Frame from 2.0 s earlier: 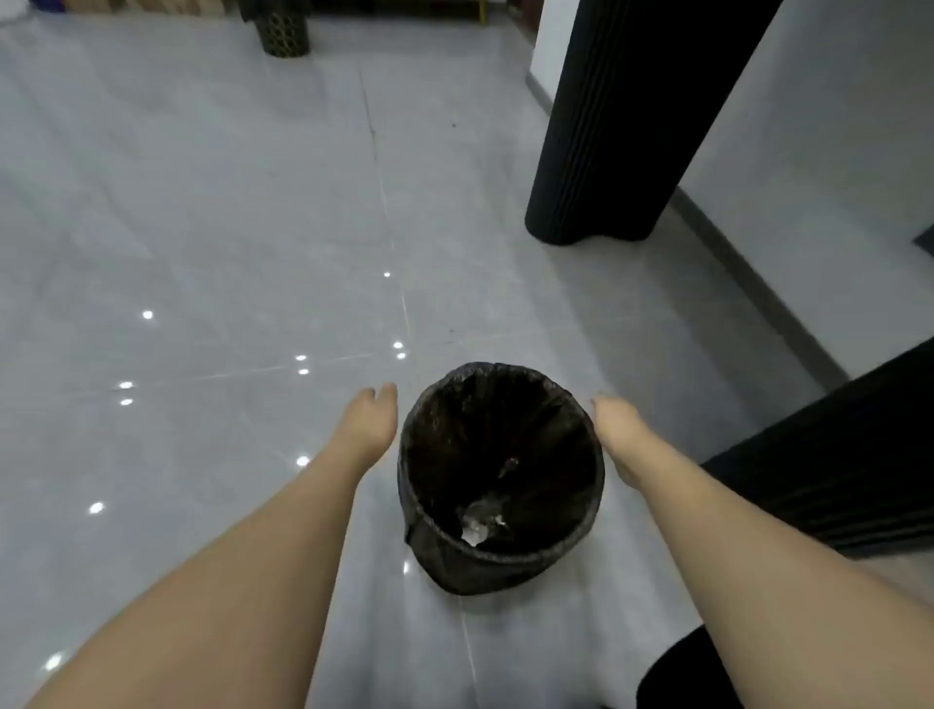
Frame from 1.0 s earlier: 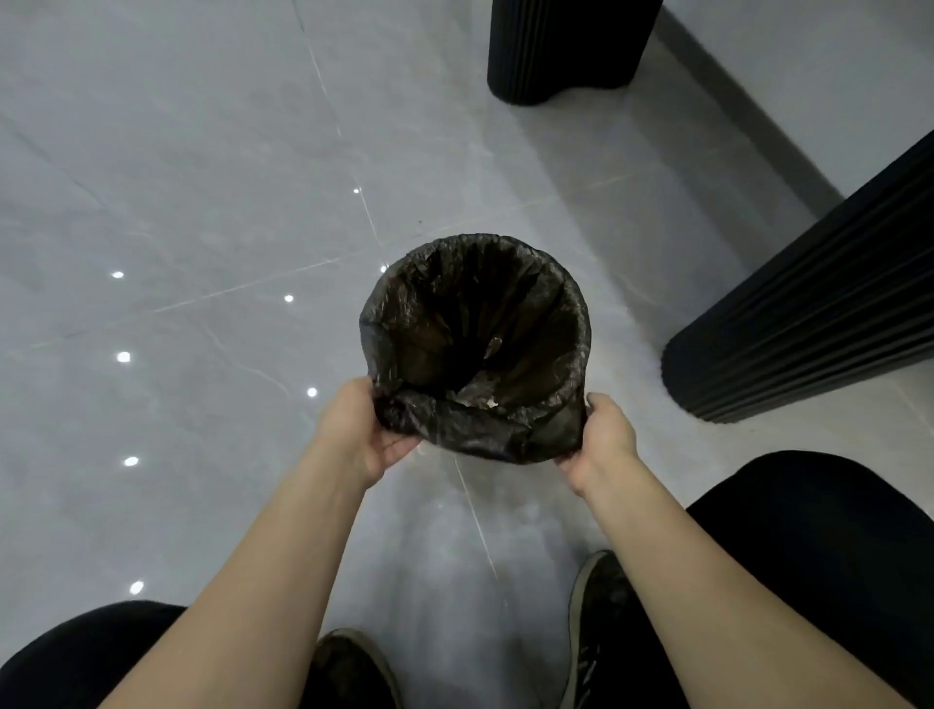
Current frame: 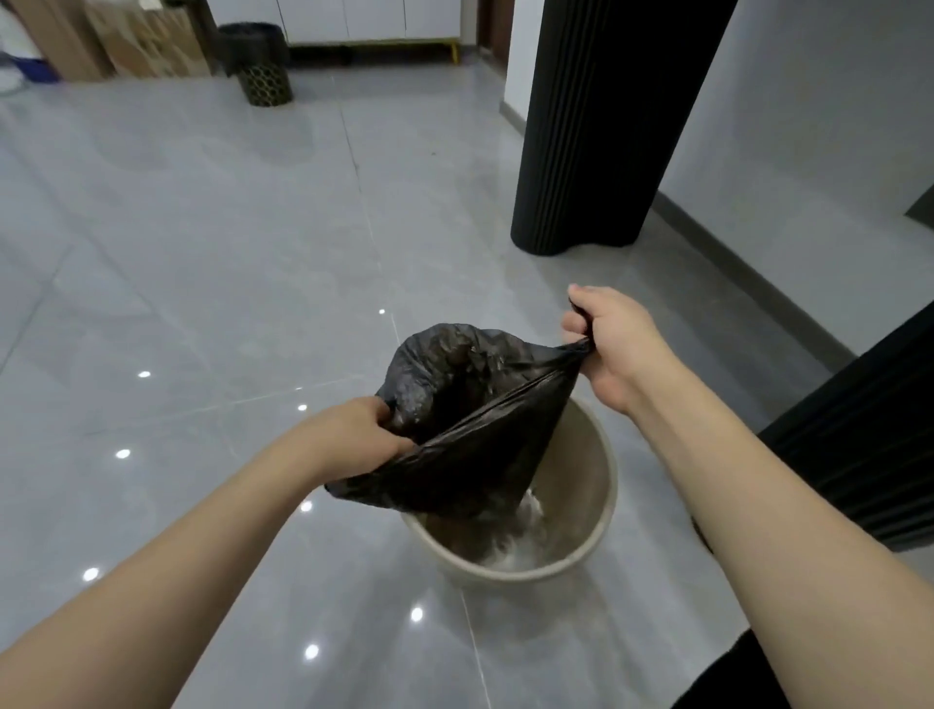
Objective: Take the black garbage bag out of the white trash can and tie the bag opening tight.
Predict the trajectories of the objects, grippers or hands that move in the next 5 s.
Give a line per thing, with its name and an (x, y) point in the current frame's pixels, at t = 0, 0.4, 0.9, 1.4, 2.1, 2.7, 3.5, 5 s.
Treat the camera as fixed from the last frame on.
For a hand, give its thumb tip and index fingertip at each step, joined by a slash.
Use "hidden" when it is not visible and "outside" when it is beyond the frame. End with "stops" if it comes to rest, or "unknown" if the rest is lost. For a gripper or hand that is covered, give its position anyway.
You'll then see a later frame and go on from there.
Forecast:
black garbage bag: (464, 421) (471, 437) (472, 425) (309, 320) (247, 482) (292, 478) (273, 523) (258, 524)
left hand: (418, 441)/(403, 430) (394, 432)/(379, 426) (315, 396)/(341, 366) (3, 216)/(8, 171) (92, 561)/(113, 552) (247, 507)/(237, 503) (184, 586)/(169, 584) (252, 656)/(267, 651)
right hand: (572, 294)/(584, 301) (542, 342)/(518, 303) (620, 369)/(612, 370) (417, 192)/(404, 164) (363, 385)/(348, 378) (334, 409)/(360, 374) (346, 424)/(347, 413) (275, 434)/(260, 460)

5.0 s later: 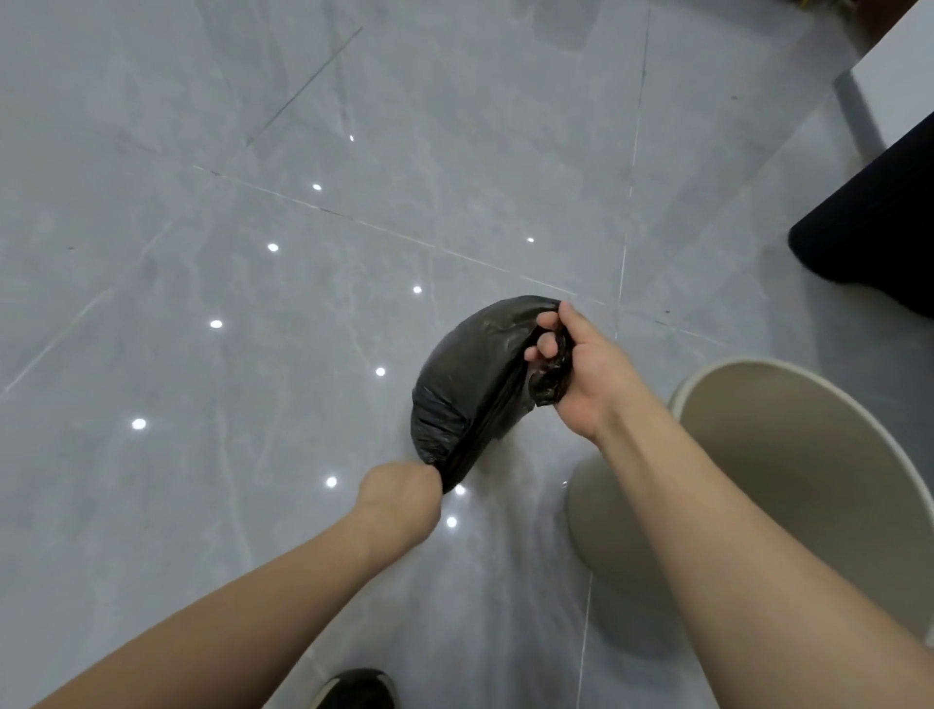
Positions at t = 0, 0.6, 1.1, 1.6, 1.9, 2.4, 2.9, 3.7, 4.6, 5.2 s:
black garbage bag: (482, 380) (488, 397) (489, 401) (470, 411) (470, 406) (481, 427) (519, 414) (523, 437) (528, 442) (518, 444)
left hand: (409, 488)/(416, 491) (400, 492)/(406, 505) (408, 449)/(392, 459) (363, 408)/(369, 415) (394, 381)/(405, 391) (456, 368)/(452, 382) (498, 368)/(513, 380) (539, 398)/(524, 355) (480, 402)/(504, 384) (499, 373)/(504, 388)
right hand: (560, 304)/(541, 322) (571, 316)/(548, 325) (521, 335)/(510, 332) (462, 430)/(436, 405) (440, 434)/(432, 399) (465, 448)/(464, 449) (570, 398)/(558, 387) (569, 393)/(551, 366) (561, 423)/(562, 416) (567, 352)/(558, 391)

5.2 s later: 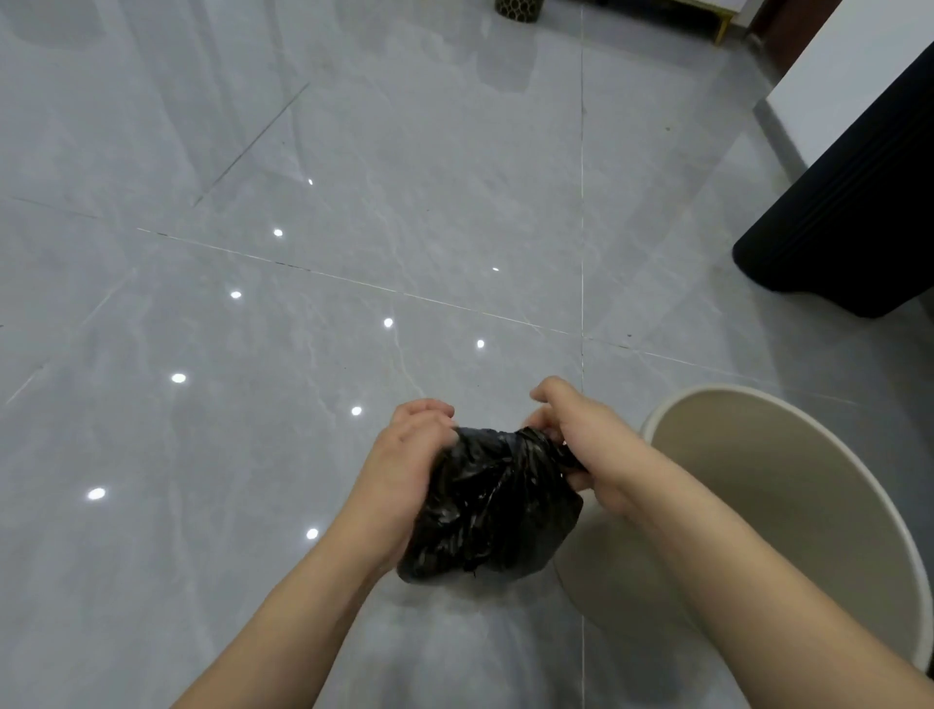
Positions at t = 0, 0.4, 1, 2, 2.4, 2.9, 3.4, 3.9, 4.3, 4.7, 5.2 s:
black garbage bag: (489, 501) (408, 486) (439, 490) (445, 498) (445, 498) (444, 492) (436, 514) (452, 547) (466, 541) (461, 551) (451, 561)
left hand: (462, 430)/(469, 446) (304, 439)/(313, 421) (368, 461)/(353, 472) (393, 498)/(402, 503) (402, 472)/(416, 481) (415, 455)/(431, 456) (432, 459)/(430, 452) (388, 493)/(424, 474) (443, 503)/(458, 493) (436, 496)/(449, 500) (422, 494)/(436, 499)
right hand: (531, 398)/(525, 439) (517, 431)/(533, 467) (505, 480)/(509, 521) (404, 541)/(432, 513) (422, 525)/(430, 508) (449, 499)/(457, 497) (468, 493)/(464, 473) (468, 485)/(466, 481) (468, 495)/(475, 507) (473, 504)/(459, 504) (460, 507)/(442, 487)

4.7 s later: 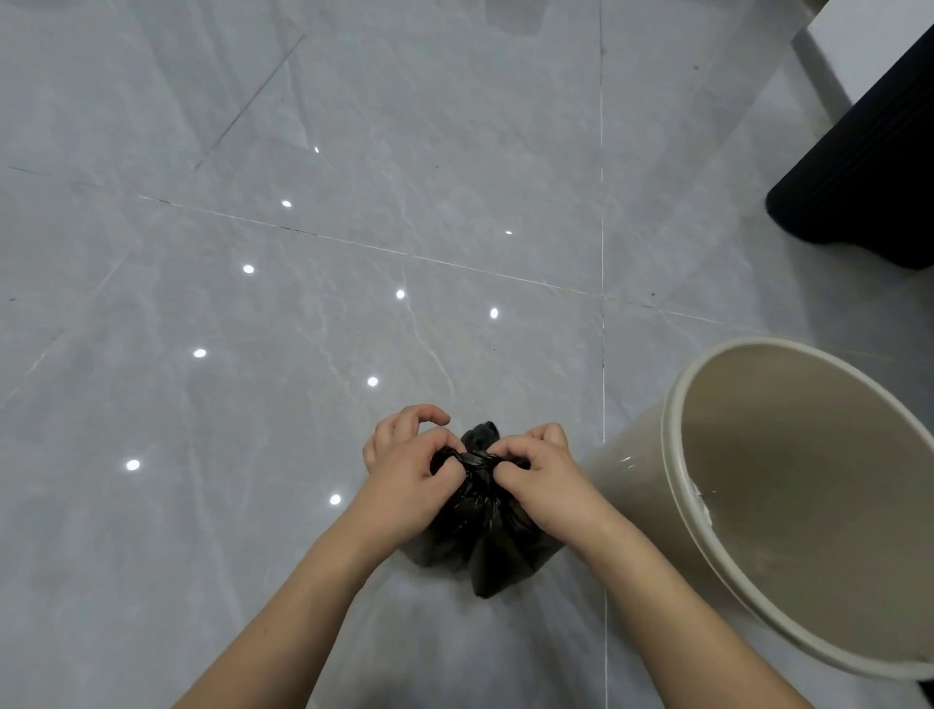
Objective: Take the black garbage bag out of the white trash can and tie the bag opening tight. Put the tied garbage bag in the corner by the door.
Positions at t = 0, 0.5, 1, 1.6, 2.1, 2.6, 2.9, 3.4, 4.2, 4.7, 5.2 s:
black garbage bag: (482, 515) (472, 525) (482, 502) (451, 472) (458, 460) (570, 189) outside hidden hidden hidden hidden
left hand: (454, 461)/(468, 464) (439, 458)/(454, 464) (463, 473)/(467, 452) (367, 420)/(370, 440) (408, 401)/(409, 424) (497, 54)/(487, 87) outside unknown
right hand: (493, 468)/(478, 468) (480, 472)/(460, 451) (496, 466)/(470, 463) (535, 460)/(506, 442) (514, 430)/(506, 434) (673, 124)/(667, 121) outside unknown

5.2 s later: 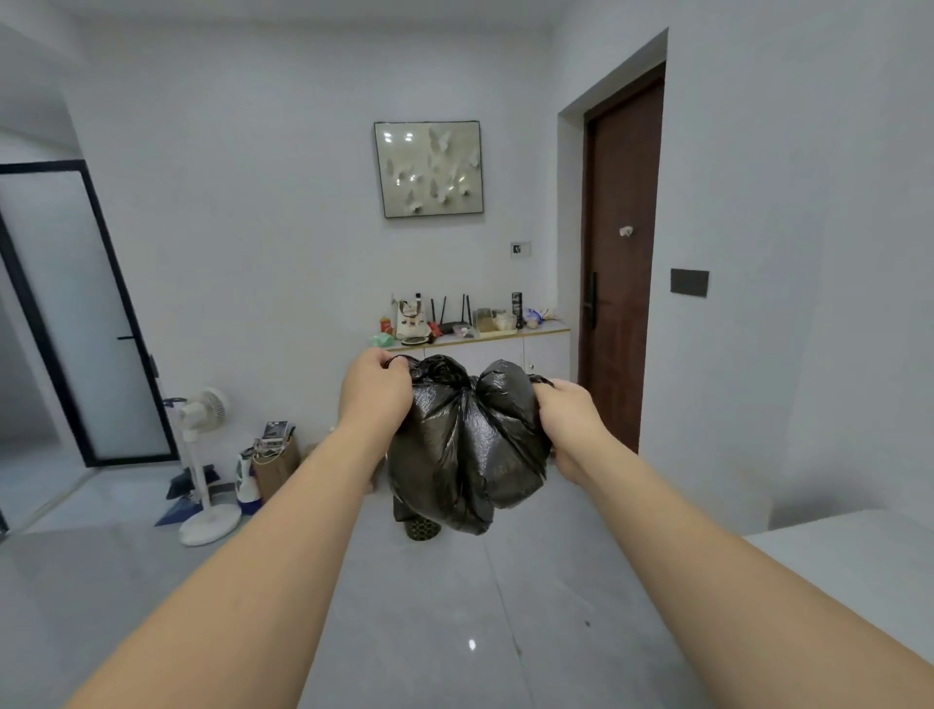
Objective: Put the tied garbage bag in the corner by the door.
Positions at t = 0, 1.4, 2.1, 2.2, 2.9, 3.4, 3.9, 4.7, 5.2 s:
black garbage bag: (466, 439) (382, 319) (459, 312) (471, 312) (535, 321) (597, 350) (638, 452) (669, 595) (673, 604)
left hand: (397, 358)/(404, 370) (367, 300)/(369, 302) (475, 307)/(473, 310) (489, 308)/(488, 311) (559, 321)/(558, 324) (610, 353)/(610, 356) (640, 449)/(641, 453) (675, 586)/(673, 587) (673, 596)/(674, 602)
right hand: (531, 393)/(519, 394) (408, 308)/(404, 309) (493, 317)/(489, 316) (506, 319)/(504, 319) (570, 333)/(571, 333) (633, 368)/(632, 369) (667, 473)/(665, 474) (697, 620)/(697, 619) (697, 625)/(694, 620)

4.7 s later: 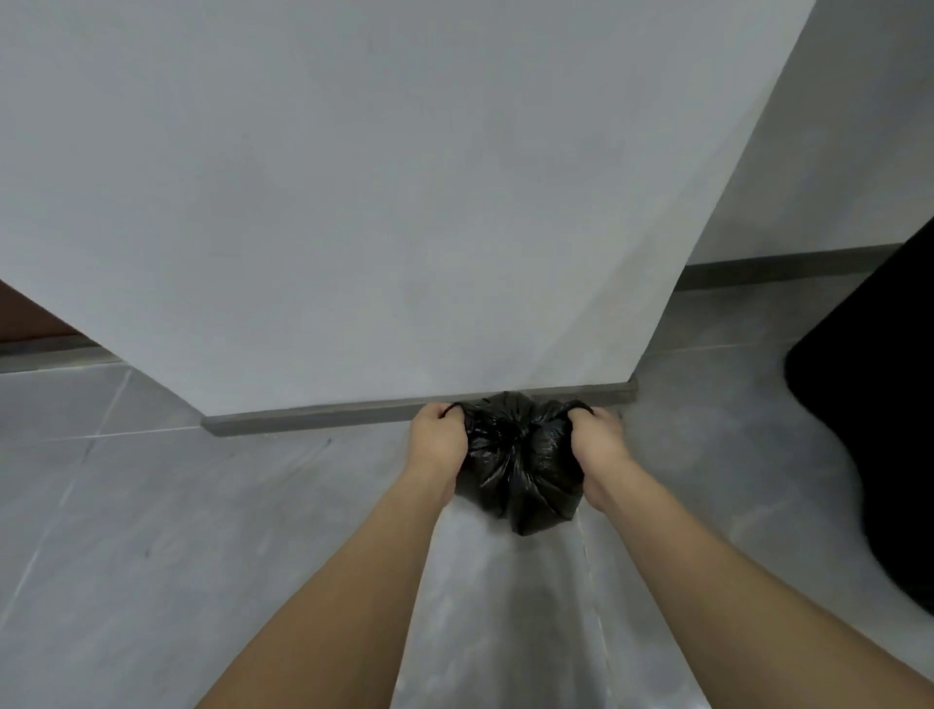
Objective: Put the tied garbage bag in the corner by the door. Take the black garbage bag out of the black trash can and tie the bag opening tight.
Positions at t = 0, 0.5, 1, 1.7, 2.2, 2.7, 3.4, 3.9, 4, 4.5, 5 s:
black garbage bag: (520, 459) (529, 460) (456, 389) (456, 389) (456, 389) hidden hidden hidden hidden hidden hidden
left hand: (456, 412)/(465, 420) (460, 431)/(473, 435) (320, 264)/(317, 251) unknown
right hand: (571, 416)/(558, 412) (571, 423)/(557, 423) (564, 281)/(589, 272) unknown

